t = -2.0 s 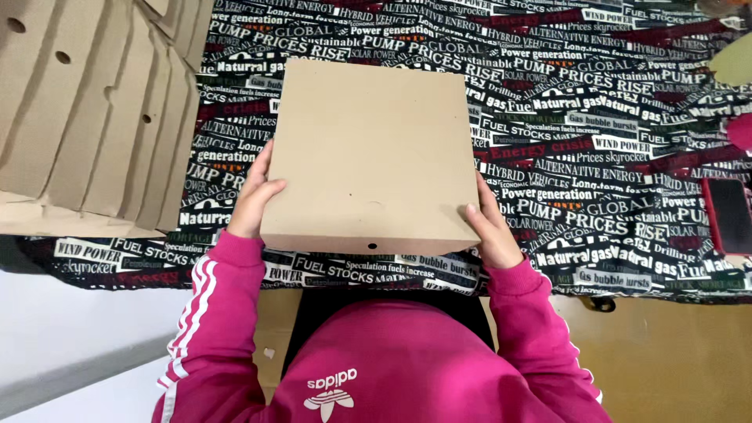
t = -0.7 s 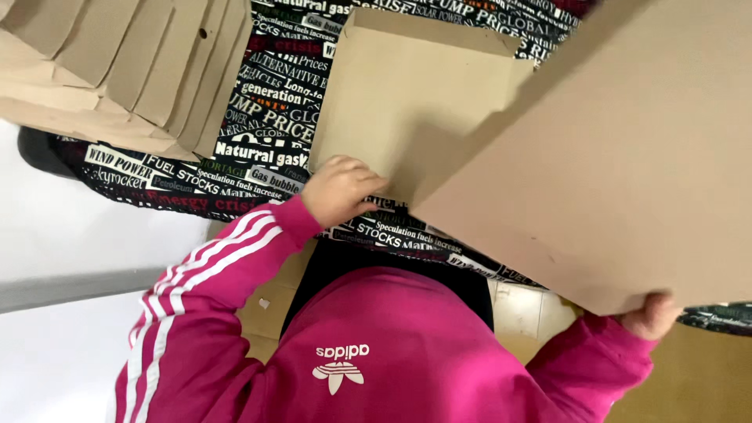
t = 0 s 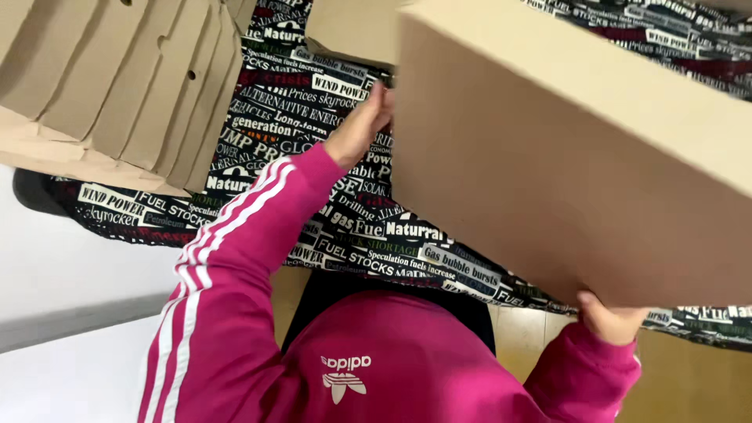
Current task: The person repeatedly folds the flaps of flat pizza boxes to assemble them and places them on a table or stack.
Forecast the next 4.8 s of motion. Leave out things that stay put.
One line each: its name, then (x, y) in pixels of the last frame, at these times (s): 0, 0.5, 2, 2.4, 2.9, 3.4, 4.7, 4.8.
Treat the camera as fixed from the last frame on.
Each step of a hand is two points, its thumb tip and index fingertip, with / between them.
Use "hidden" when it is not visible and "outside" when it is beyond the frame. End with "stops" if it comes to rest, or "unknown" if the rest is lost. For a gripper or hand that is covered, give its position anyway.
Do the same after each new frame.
cardboard pizza box lid with round hole: (576, 165) (403, 186) (399, 188) (397, 185) (404, 185) (393, 204) (392, 197) (392, 197)
left hand: (384, 83)/(415, 85) (292, 141)/(309, 157) (318, 120)/(321, 100) (321, 122)/(326, 100) (318, 124)/(320, 104) (302, 250)/(295, 244) (306, 263)/(294, 258) (307, 268)/(292, 263)
right hand: (579, 287)/(626, 252) (517, 193)/(512, 150) (485, 141)/(494, 114) (472, 142)/(489, 112) (494, 179)/(516, 145) (482, 262)/(496, 232) stops

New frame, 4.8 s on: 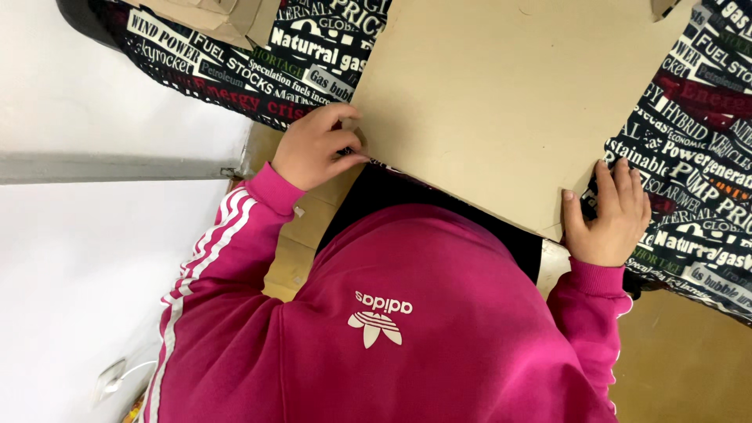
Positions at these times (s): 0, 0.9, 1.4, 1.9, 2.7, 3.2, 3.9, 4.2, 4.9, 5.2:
cardboard pizza box lid with round hole: (512, 85) (579, 111) outside outside outside stops
cardboard pizza box base: outside outside outside outside outside (568, 27) (610, 34) (601, 54) (609, 37) (597, 28)
left hand: (368, 159)/(353, 150) (432, 120)/(439, 103) (614, 110)/(618, 89) (589, 89)/(605, 76) (479, 105)/(495, 87) (407, 130)/(399, 118) outside outside outside (393, 51)/(401, 16)
right hand: (569, 193)/(600, 164) (564, 239)/(623, 200) (660, 198)/(675, 164) outside (575, 18)/(576, 13) (549, 190)/(546, 184) (530, 203)/(542, 182) (534, 204)/(545, 183) (534, 202)/(541, 178) (553, 193)/(548, 174)

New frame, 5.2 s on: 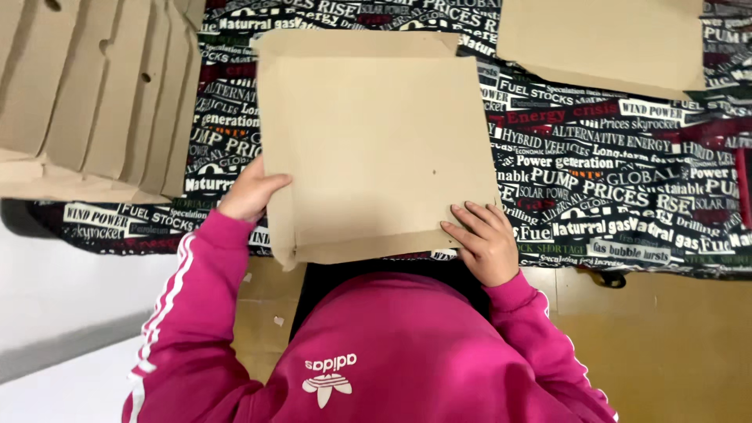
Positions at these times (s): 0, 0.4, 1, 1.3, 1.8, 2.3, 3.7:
cardboard pizza box base: (376, 143) (404, 89) (637, 8) outside (615, 6) (613, 10) (609, 10)
left hand: (292, 176)/(291, 151) (331, 140)/(318, 110) (402, 128)/(408, 109) (406, 139)/(415, 124) (406, 143)/(418, 129) (408, 145)/(419, 132) (404, 145)/(412, 133)
right hand: (459, 237)/(445, 225) (538, 201)/(518, 176) (643, 71)/(642, 65) (623, 71)/(633, 67) (633, 61)/(677, 75) (543, 71)/(539, 66) (515, 60)/(518, 44)

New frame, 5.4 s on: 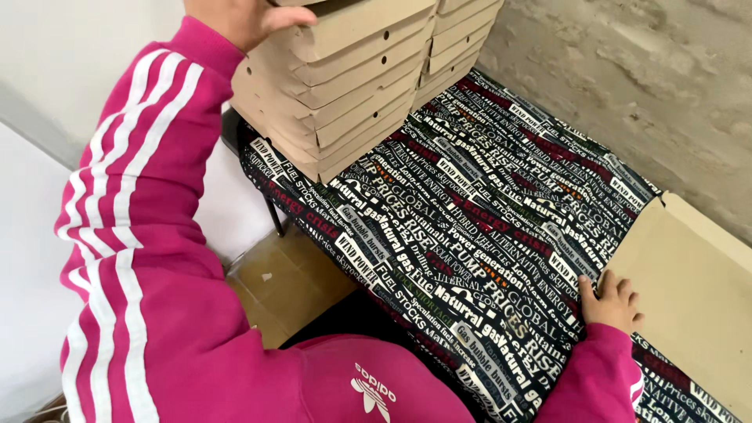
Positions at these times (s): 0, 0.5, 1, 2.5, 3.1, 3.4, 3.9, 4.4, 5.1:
cardboard pizza box lid with round hole: hidden hidden hidden (511, 211) (542, 142) (513, 146) (525, 139) stops
cardboard pizza box base: hidden hidden hidden (455, 299) (485, 243) (479, 243) (474, 249) (479, 258) (483, 264)
right hand: (583, 277)/(601, 281) (585, 279)/(603, 283) (585, 279)/(607, 277) (612, 308)/(602, 286) (552, 305)/(555, 307) (551, 310)/(552, 320) (540, 315)/(546, 332) (543, 330)/(556, 355) (541, 364)/(550, 352)

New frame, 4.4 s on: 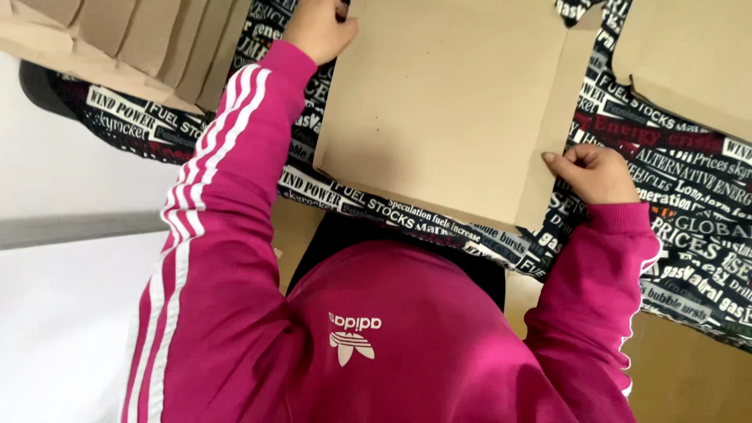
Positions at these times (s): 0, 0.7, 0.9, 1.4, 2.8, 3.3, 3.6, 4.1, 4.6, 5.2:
cardboard pizza box lid with round hole: outside outside outside outside outside outside outside outside (433, 125) (435, 122)
cardboard pizza box base: (447, 106) (453, 123) (452, 129) (446, 117) outside outside outside (751, 47) stops
left hand: (352, 21)/(349, 6) (328, 176)/(327, 174) (332, 175)/(330, 174) (328, 141)/(310, 138) (533, 144)/(547, 132) (537, 146)/(550, 139) (520, 85)/(531, 70) (453, 4)/(445, 7) (341, 163)/(346, 153) (328, 182)/(322, 175)
right hand: (547, 157)/(566, 180) (551, 196)/(559, 180) (551, 198)/(558, 181) (549, 194)/(567, 178) outside/(749, 111) outside (751, 100)/outside outside (492, 245)/(515, 228) (481, 248)/(503, 253)

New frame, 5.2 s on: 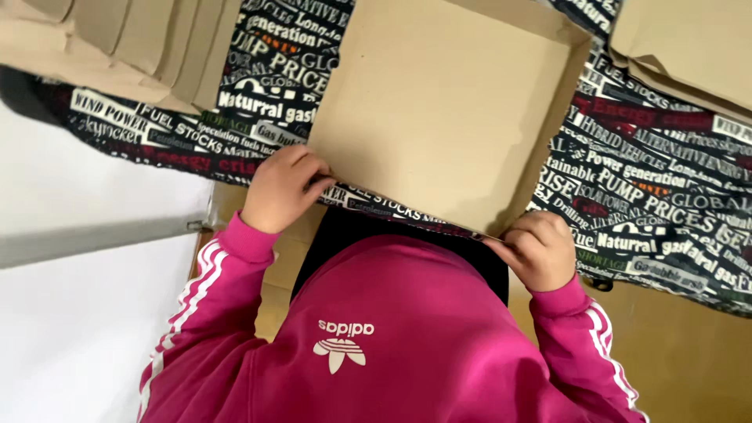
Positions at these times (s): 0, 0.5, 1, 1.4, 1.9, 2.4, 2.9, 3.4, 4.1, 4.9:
cardboard pizza box lid with round hole: (444, 112) (459, 102) (469, 107) (453, 104) (455, 106) (447, 114) (447, 99) (451, 102) (475, 118) outside
left hand: (332, 178)/(325, 172) (333, 189)/(309, 185) (351, 210)/(333, 175) (354, 203)/(329, 184) (351, 200)/(326, 186) (350, 201)/(320, 189) (349, 200)/(319, 190) (338, 203)/(324, 180) (321, 113)/(325, 96) (496, 75)/(498, 40)
right hand: (488, 236)/(511, 240) (481, 265)/(508, 255) (568, 56)/(609, 11) (535, 47)/(564, 23) (538, 60)/(557, 20) (535, 29)/(543, 29) (542, 30)/(555, 18) (528, 96)/(565, 45) (520, 218)/(554, 184) outside

